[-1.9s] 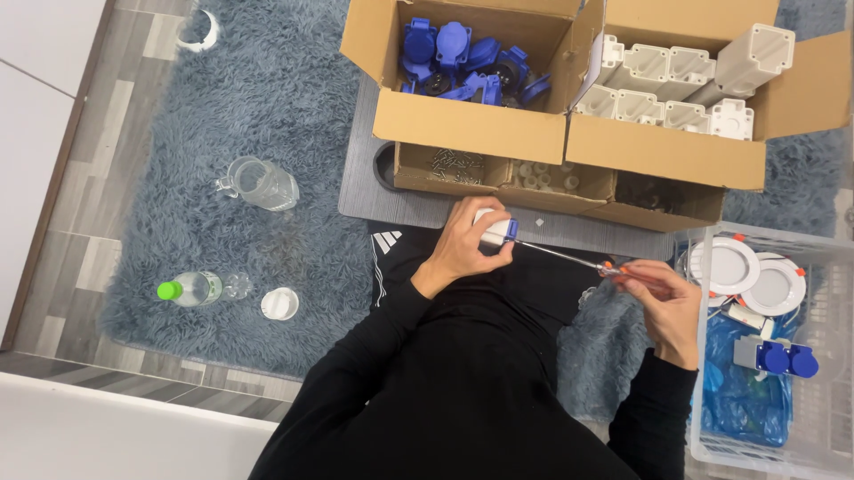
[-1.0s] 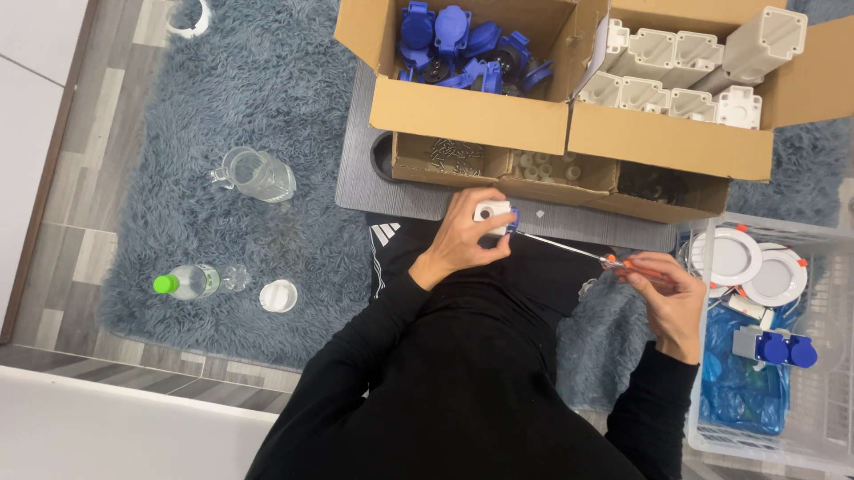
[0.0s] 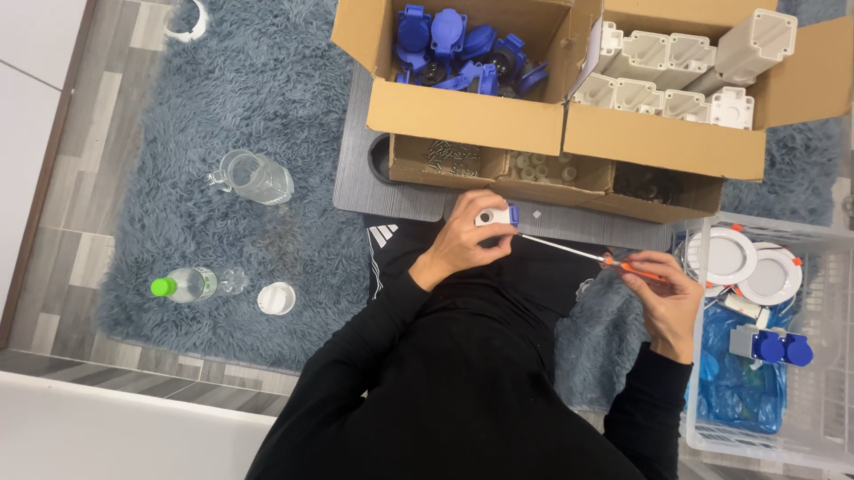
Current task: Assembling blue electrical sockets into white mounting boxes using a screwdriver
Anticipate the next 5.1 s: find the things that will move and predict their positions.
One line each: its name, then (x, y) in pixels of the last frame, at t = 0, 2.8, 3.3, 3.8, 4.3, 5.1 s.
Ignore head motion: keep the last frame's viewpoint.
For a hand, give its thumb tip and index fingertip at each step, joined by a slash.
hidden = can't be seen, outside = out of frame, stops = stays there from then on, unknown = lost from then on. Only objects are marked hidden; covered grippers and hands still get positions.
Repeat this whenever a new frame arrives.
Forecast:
orange-handled screwdriver: (596, 259) (607, 263) (612, 263) (625, 257) (626, 247) (604, 257)
right hand: (623, 276)/(633, 266) (639, 285)/(653, 275) (644, 285)/(657, 276) (654, 285)/(669, 272) (681, 262)/(681, 260) (657, 266)/(658, 264)

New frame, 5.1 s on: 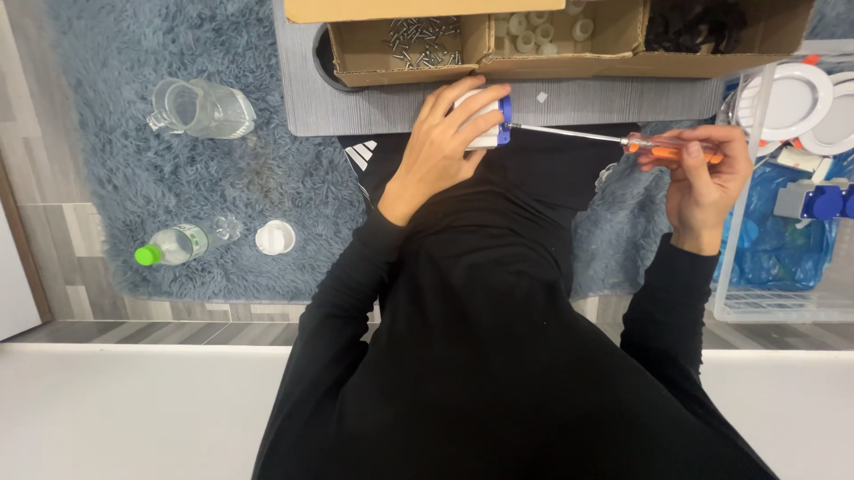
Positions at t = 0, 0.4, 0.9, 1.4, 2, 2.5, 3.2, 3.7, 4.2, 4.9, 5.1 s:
orange-handled screwdriver: (619, 140) (615, 143) (610, 147) (604, 152) (605, 152) (604, 152) (603, 151) (604, 151) (603, 147) (598, 148) (602, 154)
left hand: (487, 135)/(502, 117) (511, 153)/(505, 122) (505, 141)/(504, 128) (504, 141)/(505, 129) (505, 140)/(505, 127) (504, 139)/(504, 127) (504, 140)/(504, 128) (503, 141)/(503, 127) (493, 144)/(499, 129) stops
right hand: (688, 143)/(690, 139) (683, 146)/(681, 142) (665, 144)/(658, 144) (668, 136)/(643, 137) (661, 138)/(644, 144) (663, 137)/(642, 141) (655, 141)/(647, 140) (660, 135)/(641, 138) (652, 150)/(648, 138) (648, 150)/(641, 140) (645, 151)/(643, 148)

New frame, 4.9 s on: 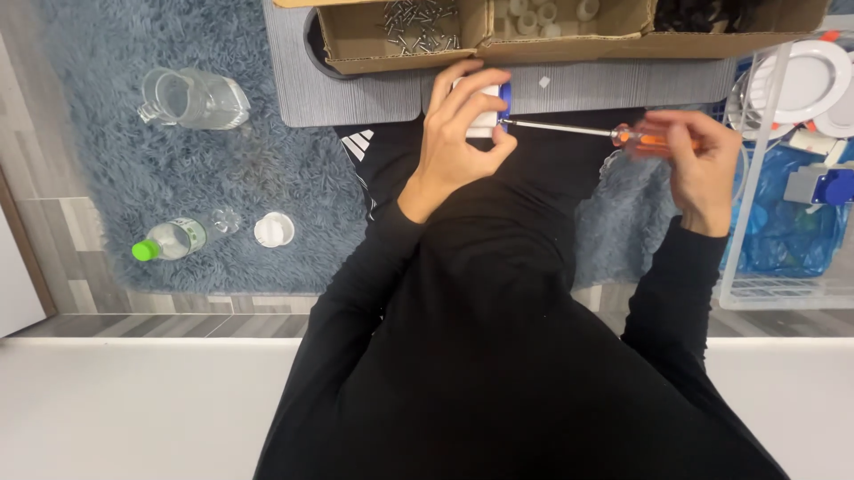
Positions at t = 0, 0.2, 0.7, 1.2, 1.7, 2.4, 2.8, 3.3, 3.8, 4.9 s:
orange-handled screwdriver: (606, 132) (609, 138) (613, 132) (616, 129) (618, 131) (618, 143) (615, 141) (614, 138) (611, 132) (641, 124)
left hand: (496, 126)/(501, 115) (497, 126)/(501, 116) (500, 126)/(504, 116) (500, 126)/(503, 127) (500, 129)/(500, 127) (502, 135)/(505, 121) (501, 132)/(504, 120) (501, 126)/(503, 119) (504, 126)/(505, 118) (482, 80)/(492, 70)
right hand: (658, 134)/(651, 123) (654, 134)/(652, 131) (664, 117)/(652, 121) (664, 121)/(650, 118) (650, 151)/(661, 128) (653, 159)/(664, 143) (650, 161)/(667, 142) (660, 146)/(659, 129) (667, 115)/(639, 128) (686, 136)/(687, 118)

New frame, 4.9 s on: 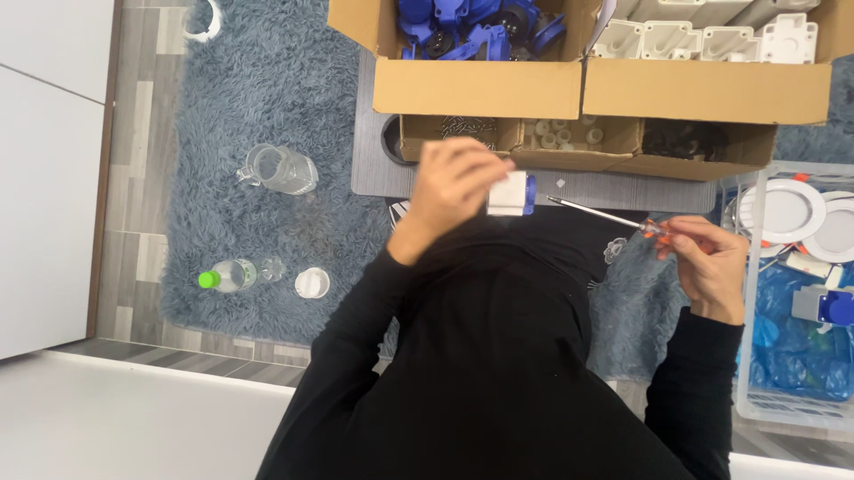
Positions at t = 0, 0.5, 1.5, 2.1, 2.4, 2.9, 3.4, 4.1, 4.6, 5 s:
left hand: (502, 174)/(510, 168) (505, 182)/(511, 167) (531, 214)/(530, 196) (530, 213)/(531, 198) (530, 215)/(532, 200) (528, 211)/(535, 201) (520, 213)/(535, 203) stops
right hand: (672, 238)/(673, 224) (676, 240)/(678, 221) (690, 226)/(682, 222) (686, 229)/(676, 226) (675, 228)/(664, 231) (668, 234)/(665, 212) (660, 244)/(664, 223) (653, 231)/(647, 221) (655, 234)/(654, 222) (648, 243)/(660, 225)

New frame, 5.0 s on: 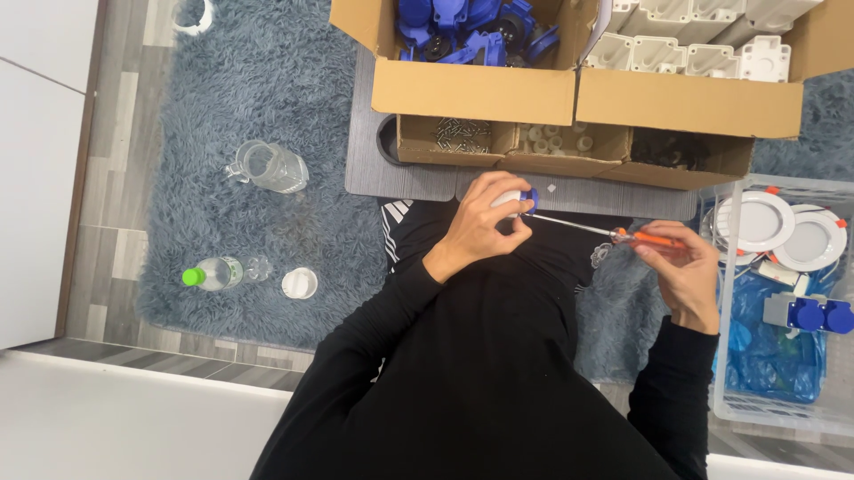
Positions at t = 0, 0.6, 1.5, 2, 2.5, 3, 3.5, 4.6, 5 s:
orange-handled screwdriver: (608, 233) (610, 233) (613, 240) (630, 236) (628, 235) (617, 215) (632, 228) (611, 234) (608, 232)
left hand: (514, 215)/(528, 209) (515, 214)/(528, 209) (520, 215)/(526, 213) (532, 209)/(530, 211) (472, 146)/(469, 150) (532, 220)/(524, 175) (527, 209)/(525, 193) (522, 218)/(523, 207) (519, 217)/(524, 208)
right hand: (636, 248)/(647, 230) (635, 254)/(648, 231) (641, 246)/(641, 236) (661, 248)/(666, 237) (657, 249)/(663, 237) (662, 243)/(660, 223) (696, 235)/(692, 234) (664, 235)/(651, 237) (640, 252)/(651, 239)

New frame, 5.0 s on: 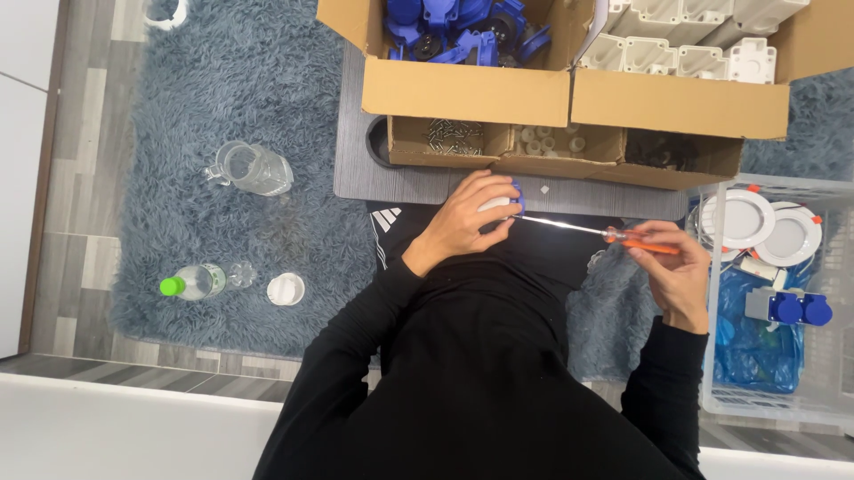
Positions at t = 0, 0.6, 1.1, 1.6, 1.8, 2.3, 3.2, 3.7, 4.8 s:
orange-handled screwdriver: (600, 232) (601, 232) (600, 232) (597, 234) (598, 233) (598, 235) (609, 238) (602, 249) (526, 259)
left hand: (513, 218)/(519, 210) (512, 217)/(522, 210) (506, 218)/(520, 212) (508, 217)/(519, 214) (509, 216)/(519, 213) (509, 216)/(519, 213) (522, 218)/(525, 214) (498, 191)/(498, 184) (520, 217)/(509, 198)
right hand: (633, 252)/(644, 239) (634, 247)/(643, 231) (633, 247)/(643, 227) (631, 241)/(636, 229) (631, 239)/(629, 227) (630, 245)/(632, 236) (645, 245)/(642, 235) (635, 255)/(630, 244) (512, 265)/(512, 254)

